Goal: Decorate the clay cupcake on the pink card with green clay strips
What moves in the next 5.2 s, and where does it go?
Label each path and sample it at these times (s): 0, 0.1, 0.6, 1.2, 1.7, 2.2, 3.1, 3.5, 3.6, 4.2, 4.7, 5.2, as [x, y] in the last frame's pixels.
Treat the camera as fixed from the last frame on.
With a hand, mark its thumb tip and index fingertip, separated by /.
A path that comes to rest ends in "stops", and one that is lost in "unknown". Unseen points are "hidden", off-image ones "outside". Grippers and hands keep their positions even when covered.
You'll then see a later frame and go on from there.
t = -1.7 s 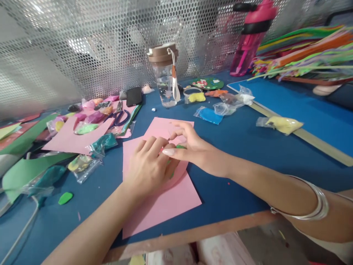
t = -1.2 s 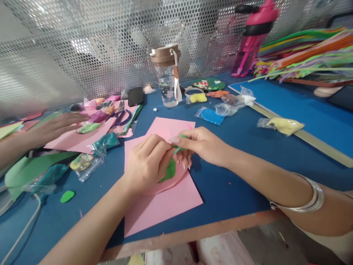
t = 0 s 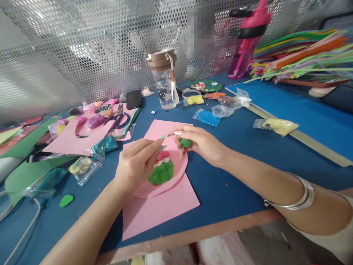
green clay lump: [186, 143] [181, 142] [182, 160] [178, 152] [187, 138] hidden hidden [194, 149] [195, 148] [189, 151] [189, 151] [192, 152]
left hand: [160, 149]/[165, 145] [161, 151]/[169, 145] [178, 165]/[178, 158] [172, 158]/[169, 167] [151, 143]/[157, 140] [160, 149]/[166, 140] [169, 157]/[170, 155] [164, 151]/[167, 150] [166, 153]/[169, 152] [173, 160]/[174, 156] [171, 160]/[174, 160] [170, 158]/[171, 158]
right hand: [174, 134]/[171, 138] [174, 137]/[168, 134] [166, 143]/[159, 138] [162, 153]/[161, 149] [176, 130]/[175, 140] [172, 139]/[171, 137] [178, 129]/[175, 137] [173, 136]/[176, 146] [172, 135]/[174, 148] [166, 158]/[170, 166] [164, 158]/[182, 170] [170, 138]/[170, 156]

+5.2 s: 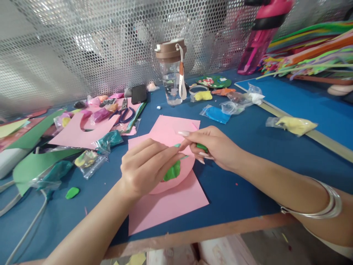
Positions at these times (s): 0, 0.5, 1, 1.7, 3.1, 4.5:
left hand: [179, 153]/[181, 154] [171, 148]/[181, 146] [171, 148]/[180, 143] [174, 149]/[180, 147] [180, 154]/[185, 152] [178, 152]/[185, 152]
right hand: [180, 132]/[179, 152] [181, 130]/[180, 152] [180, 130]/[182, 153] [179, 131]/[181, 154] [177, 162]/[179, 162] [179, 158]/[179, 160]

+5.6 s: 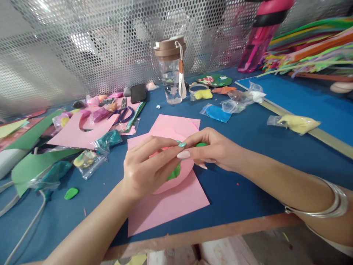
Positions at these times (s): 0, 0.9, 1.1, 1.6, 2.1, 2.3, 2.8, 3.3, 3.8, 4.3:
left hand: [179, 153]/[182, 152] [182, 156]/[184, 152] [182, 156]/[184, 153] [181, 153]/[183, 150] [179, 153]/[181, 152] [181, 154]/[181, 150] [175, 149]/[181, 148] [175, 150]/[180, 149] [178, 152]/[179, 149] [173, 146]/[177, 147]
right hand: [179, 158]/[180, 161] [179, 163]/[187, 165] [177, 162]/[188, 164] [179, 156]/[178, 157] [179, 155]/[179, 156] [179, 154]/[178, 155] [178, 138]/[202, 154] [178, 140]/[201, 156] [177, 149]/[187, 158] [179, 133]/[205, 154]

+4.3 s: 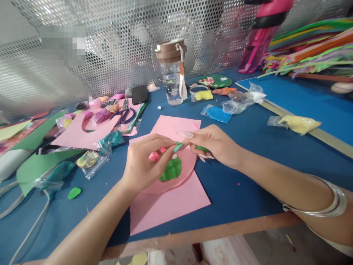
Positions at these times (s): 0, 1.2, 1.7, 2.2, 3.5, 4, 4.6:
left hand: [174, 146]/[178, 147] [179, 154]/[186, 149] [181, 158]/[192, 155] [182, 157]/[192, 152] [179, 155]/[188, 149] [177, 152]/[185, 151] [176, 152]/[183, 150]
right hand: [180, 134]/[205, 154] [179, 161]/[180, 165] [178, 166]/[177, 169] [178, 165]/[184, 169] [180, 160]/[185, 164] [179, 156]/[184, 162] [177, 153]/[187, 162]

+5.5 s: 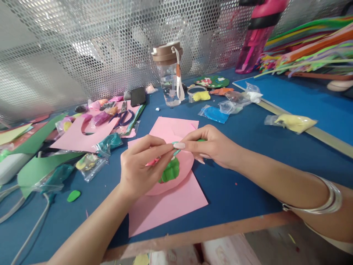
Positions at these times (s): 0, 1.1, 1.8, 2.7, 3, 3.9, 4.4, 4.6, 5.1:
left hand: [172, 150]/[177, 148] [173, 151]/[177, 151] [173, 152]/[176, 150] [178, 155]/[178, 150] [175, 152]/[178, 151] [173, 150]/[172, 152] [170, 149]/[170, 158] [171, 149]/[168, 159] [172, 150]/[171, 158]

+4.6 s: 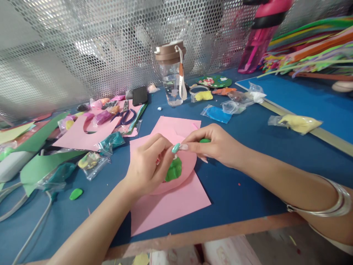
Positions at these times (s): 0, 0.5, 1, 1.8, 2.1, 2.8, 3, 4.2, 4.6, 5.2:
left hand: [174, 148]/[171, 159] [175, 150]/[174, 157] [174, 148]/[174, 155] [176, 153]/[172, 165] [178, 153]/[176, 161] [178, 154]/[176, 162] [179, 153]/[178, 161] [181, 153]/[178, 163] [179, 153]/[176, 164] [179, 156]/[179, 164]
right hand: [179, 151]/[178, 152] [177, 152]/[178, 153] [180, 150]/[179, 154] [180, 161]/[178, 160] [180, 162]/[178, 161] [181, 163]/[182, 164] [182, 160]/[181, 162] [183, 160]/[182, 163] [181, 164]/[179, 159] [183, 160]/[178, 158]

